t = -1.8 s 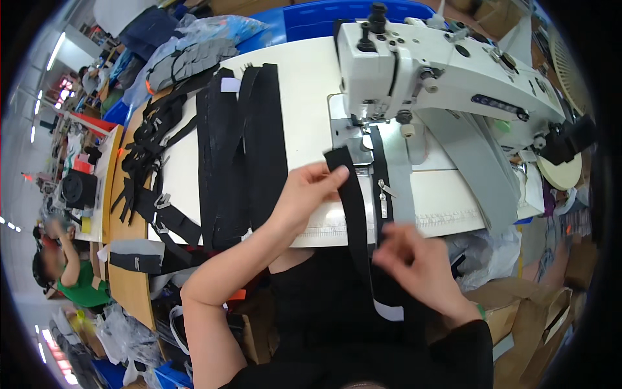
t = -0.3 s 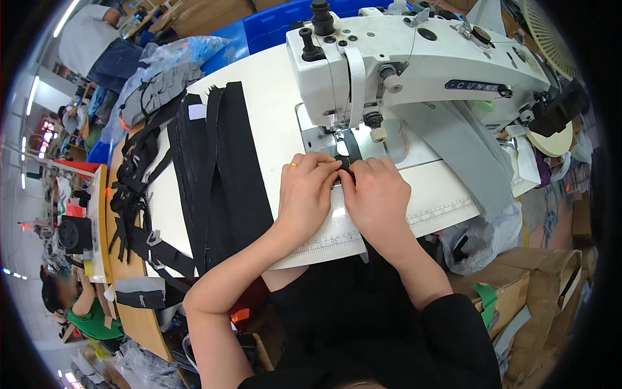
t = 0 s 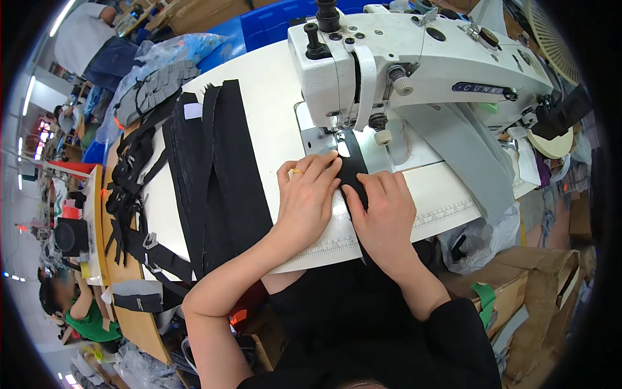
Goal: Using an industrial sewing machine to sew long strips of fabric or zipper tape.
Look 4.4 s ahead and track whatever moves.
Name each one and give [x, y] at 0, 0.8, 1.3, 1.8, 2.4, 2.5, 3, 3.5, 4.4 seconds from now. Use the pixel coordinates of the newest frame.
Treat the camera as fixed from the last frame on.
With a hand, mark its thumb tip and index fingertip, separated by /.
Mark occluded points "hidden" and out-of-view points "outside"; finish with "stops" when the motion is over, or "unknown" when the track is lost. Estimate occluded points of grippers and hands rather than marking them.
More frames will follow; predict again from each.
black fabric strip with white backing: [354, 190] [366, 217] [362, 227] [362, 227] [360, 229] [359, 228] [357, 224] [356, 225] [353, 219]
grey fabric strip with black zipper: [374, 165] [373, 151] [372, 186] [391, 231] [391, 231] [390, 231] [391, 231] [390, 233] [380, 218]
left hand: [334, 183]/[337, 162] [340, 194]/[343, 169] [333, 181]/[335, 159] [338, 163]/[336, 154] [330, 146]/[324, 148] [329, 144]/[322, 145] [344, 183]/[331, 153] [345, 180]/[330, 152] [340, 202]/[321, 173]
right hand: [351, 192]/[362, 177] [355, 172]/[369, 172] [353, 170]/[361, 167] [354, 190]/[350, 169] [351, 189]/[347, 165] [350, 190]/[346, 165] [351, 188]/[350, 166] [352, 189]/[352, 169] [369, 199]/[375, 188]

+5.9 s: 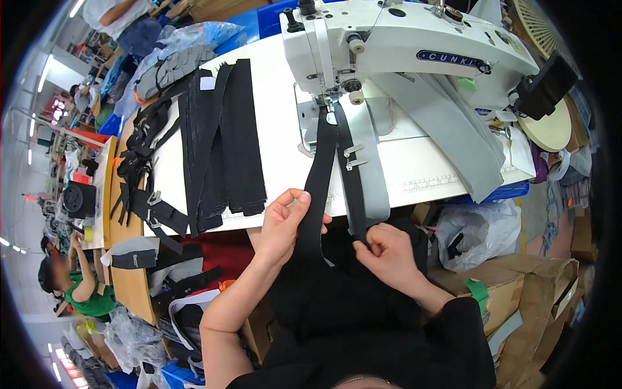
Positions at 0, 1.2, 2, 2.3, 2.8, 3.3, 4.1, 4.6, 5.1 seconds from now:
black fabric strip with white backing: [317, 190] [325, 211] [340, 215] [333, 200] [323, 205] [323, 190] [333, 191] [332, 185] [334, 184]
grey fabric strip with black zipper: [363, 180] [369, 205] [371, 211] [368, 206] [363, 197] [360, 190] [362, 191] [362, 180] [363, 179]
left hand: [305, 193]/[313, 201] [358, 274]/[365, 273] [361, 274]/[361, 279] [328, 231]/[338, 223] [328, 238]/[307, 214] [309, 147]/[315, 129] [319, 147]/[329, 135] [321, 144]/[327, 129] [321, 150]/[332, 132]
right hand: [356, 246]/[378, 250] [360, 297]/[375, 301] [369, 307]/[364, 303] [367, 310]/[365, 305] [363, 306]/[360, 303] [360, 306]/[357, 301] [360, 304]/[352, 299] [358, 293]/[351, 286] [359, 283]/[354, 277]

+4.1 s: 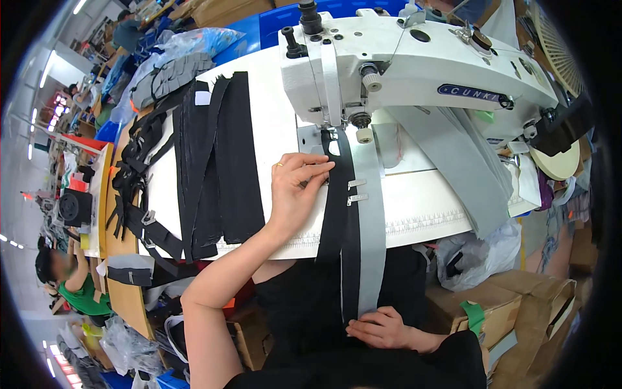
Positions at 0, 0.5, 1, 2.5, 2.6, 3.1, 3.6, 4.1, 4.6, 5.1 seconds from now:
black fabric strip with white backing: [333, 224] [332, 218] [334, 217] [333, 216] [335, 215] [344, 218] [337, 214] [340, 209] [330, 205] [338, 203]
grey fabric strip with black zipper: [363, 219] [364, 208] [365, 208] [361, 206] [367, 209] [372, 214] [366, 211] [366, 205] [361, 200] [362, 202]
left hand: [320, 176]/[331, 164] [322, 172]/[330, 157] [322, 178]/[335, 160] [321, 182]/[339, 169] [328, 184]/[348, 168] [323, 194]/[351, 178] [318, 181]/[323, 169] [327, 180]/[332, 172] [325, 182]/[329, 166] [324, 185]/[330, 166]
right hand: [356, 332]/[348, 328] [353, 322]/[347, 317] [355, 314]/[350, 310] [372, 217]/[369, 194] [365, 175]/[366, 155] [349, 146]/[364, 142] [372, 181]/[367, 168] [374, 193]/[363, 180] [372, 197]/[357, 181] [370, 194]/[356, 178]

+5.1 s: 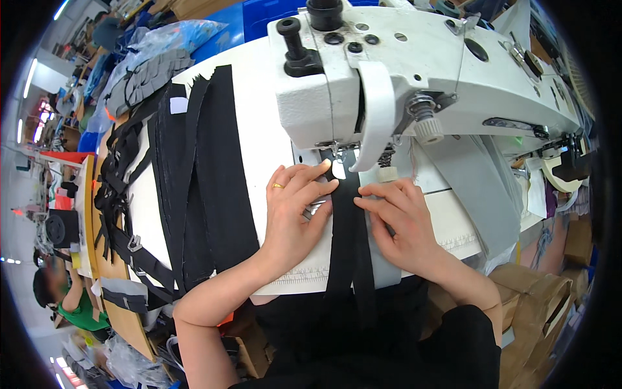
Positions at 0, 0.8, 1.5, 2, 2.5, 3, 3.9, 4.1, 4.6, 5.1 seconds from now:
black fabric strip with white backing: [342, 229] [343, 231] [346, 250] [340, 240] [338, 245] [327, 246] [322, 217] [329, 226] [339, 221] [340, 219]
grey fabric strip with black zipper: [369, 229] [375, 236] [379, 226] [381, 226] [381, 238] [375, 233] [369, 226] [368, 223] [371, 220] [371, 210]
left hand: [325, 207]/[333, 186] [327, 204]/[340, 190] [328, 296]/[316, 277] [372, 295]/[368, 291] [368, 297]/[364, 303] [334, 288]/[329, 276] [316, 184]/[320, 171] [317, 188]/[322, 179] [325, 189]/[332, 178] [328, 196]/[336, 181]
right hand: [378, 217]/[363, 202] [378, 215]/[367, 206] [369, 303]/[380, 305] [369, 308]/[379, 308] [374, 325]/[374, 319] [373, 324]/[372, 321] [366, 328]/[362, 325] [365, 328]/[363, 324] [366, 324]/[363, 321] [363, 303]/[358, 299]

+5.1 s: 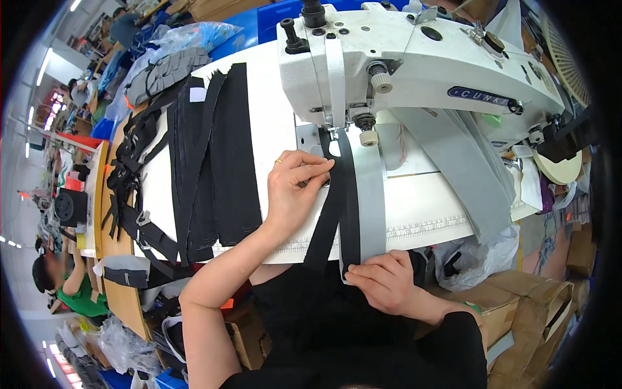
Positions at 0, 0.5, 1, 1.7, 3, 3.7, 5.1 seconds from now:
black fabric strip with white backing: [334, 194] [336, 185] [337, 173] [329, 148] [271, 70] [252, 214] [252, 214]
grey fabric strip with black zipper: [364, 190] [363, 180] [363, 167] [357, 157] [285, 79] [274, 208] [291, 205]
left hand: [325, 176]/[332, 162] [320, 179]/[334, 165] [320, 181]/[336, 164] [337, 180]/[333, 163] [269, 75]/[265, 78] [252, 278]/[243, 284] [266, 170]/[260, 152]
right hand: [356, 282]/[351, 275] [352, 249]/[348, 242] [355, 215]/[348, 208] [366, 210]/[357, 203] [365, 206]/[362, 200] [333, 236]/[305, 218] [314, 238]/[294, 226]

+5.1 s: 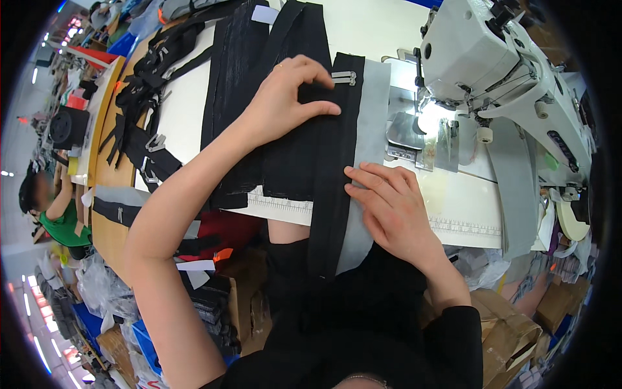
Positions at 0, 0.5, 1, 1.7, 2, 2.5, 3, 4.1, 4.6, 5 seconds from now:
black fabric strip with white backing: [328, 170] [326, 162] [345, 204] [290, 191] [303, 158] outside hidden hidden hidden hidden
grey fabric strip with black zipper: [358, 165] [356, 162] [364, 166] [326, 205] [345, 172] outside hidden hidden hidden hidden
plain grey fabric strip: [515, 185] [515, 185] [515, 185] [515, 185] [515, 185] [515, 185] [515, 164] [431, 229] [431, 206] [426, 210]
left hand: [334, 118]/[329, 96] [344, 90]/[349, 45] [344, 137]/[362, 125] [276, 225]/[294, 241] [283, 170]/[287, 155] outside [393, 159]/[393, 159] [430, 255]/[432, 242] [287, 74]/[292, 83] [181, 103]/[177, 105]
right hand: [369, 208]/[353, 189] [374, 206]/[362, 186] [377, 187]/[426, 134] [377, 192]/[372, 181] [384, 190]/[381, 177] [483, 193]/[496, 172] [514, 185]/[519, 188] [450, 200]/[443, 178] [451, 181]/[452, 181] [452, 178]/[454, 177]

